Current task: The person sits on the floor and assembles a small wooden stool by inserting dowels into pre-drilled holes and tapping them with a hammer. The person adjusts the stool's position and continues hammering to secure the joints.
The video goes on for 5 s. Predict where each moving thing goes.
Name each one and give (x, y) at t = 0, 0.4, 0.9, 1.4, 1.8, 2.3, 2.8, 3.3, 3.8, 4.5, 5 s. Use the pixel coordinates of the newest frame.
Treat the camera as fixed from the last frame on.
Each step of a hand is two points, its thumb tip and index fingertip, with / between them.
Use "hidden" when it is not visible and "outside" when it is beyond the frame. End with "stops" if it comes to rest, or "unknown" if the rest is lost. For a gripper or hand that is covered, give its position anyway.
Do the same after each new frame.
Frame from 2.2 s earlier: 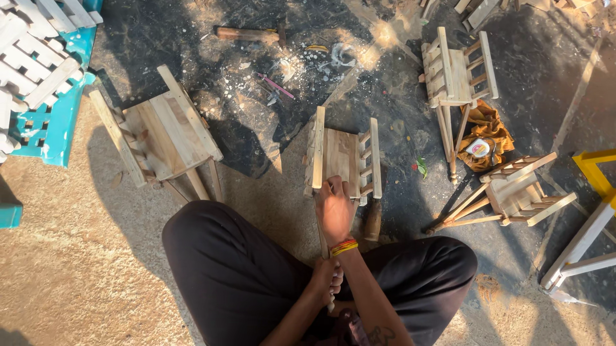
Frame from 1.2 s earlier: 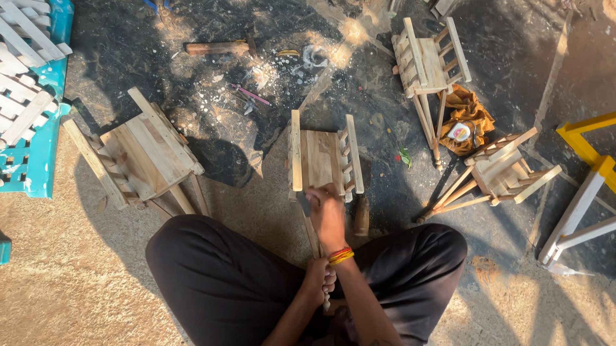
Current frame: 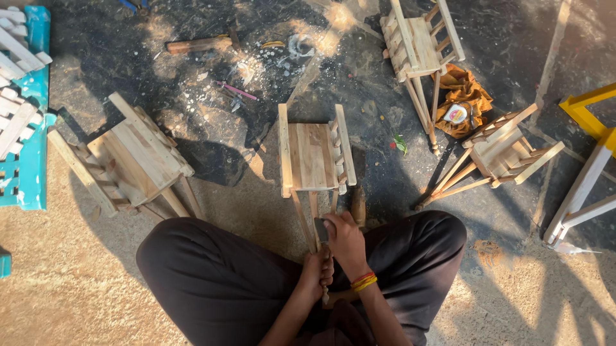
small dark piece of sandpaper: (321, 229) (317, 231) (338, 197) (351, 196) (341, 196) (341, 192) (344, 194) (348, 194) (356, 195) hidden hidden
right hand: (325, 221)/(325, 215) (318, 227)/(323, 219) (326, 190)/(341, 191) (343, 190)/(347, 191) (340, 188)/(345, 185) (345, 185)/(349, 188) (345, 188)/(347, 190) (343, 190)/(351, 192) (349, 189)/(356, 193) (344, 197)/(343, 185) (333, 202)/(334, 189)

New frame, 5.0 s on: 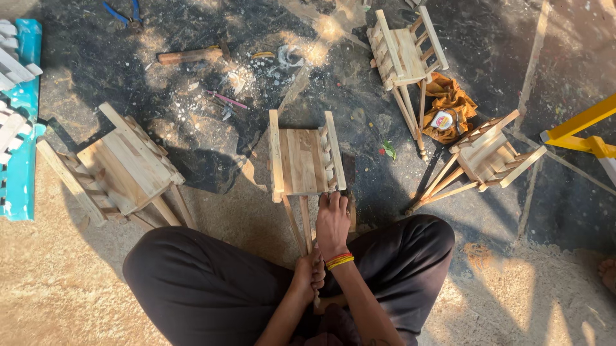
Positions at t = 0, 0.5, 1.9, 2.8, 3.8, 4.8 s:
small wooden cart-shaped frame with rails and three converging poles: (302, 171) (304, 173) (306, 168) (305, 171) (302, 168) (303, 144)
small dark piece of sandpaper: hidden (338, 197) (304, 188) (345, 194) (311, 234) hidden
left hand: (316, 245)/(319, 260) (321, 246)/(320, 261) (318, 250)/(319, 260) (322, 241)/(325, 259) (310, 265)/(317, 265) (289, 223)/(303, 241)
right hand: (325, 209)/(326, 196) (331, 209)/(329, 191) (307, 207)/(305, 190) (349, 209)/(335, 194) (313, 251)/(305, 242) (314, 237)/(306, 222)

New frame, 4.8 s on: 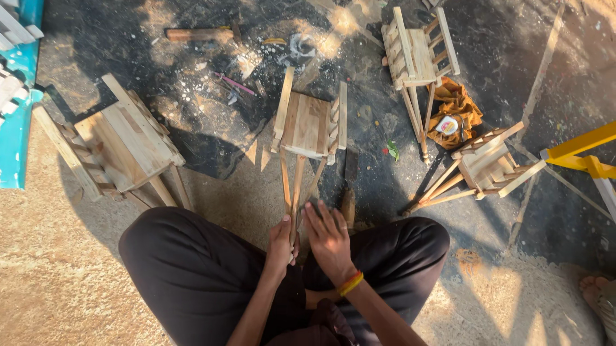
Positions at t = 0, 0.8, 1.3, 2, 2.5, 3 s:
small dark piece of sandpaper: hidden (304, 198) (296, 208) (313, 185) hidden hidden
right hand: (309, 231)/(302, 215) (306, 219)/(300, 203) (309, 218)/(298, 205) (314, 208)/(307, 189) (314, 210)/(305, 192) (305, 225)/(301, 212)

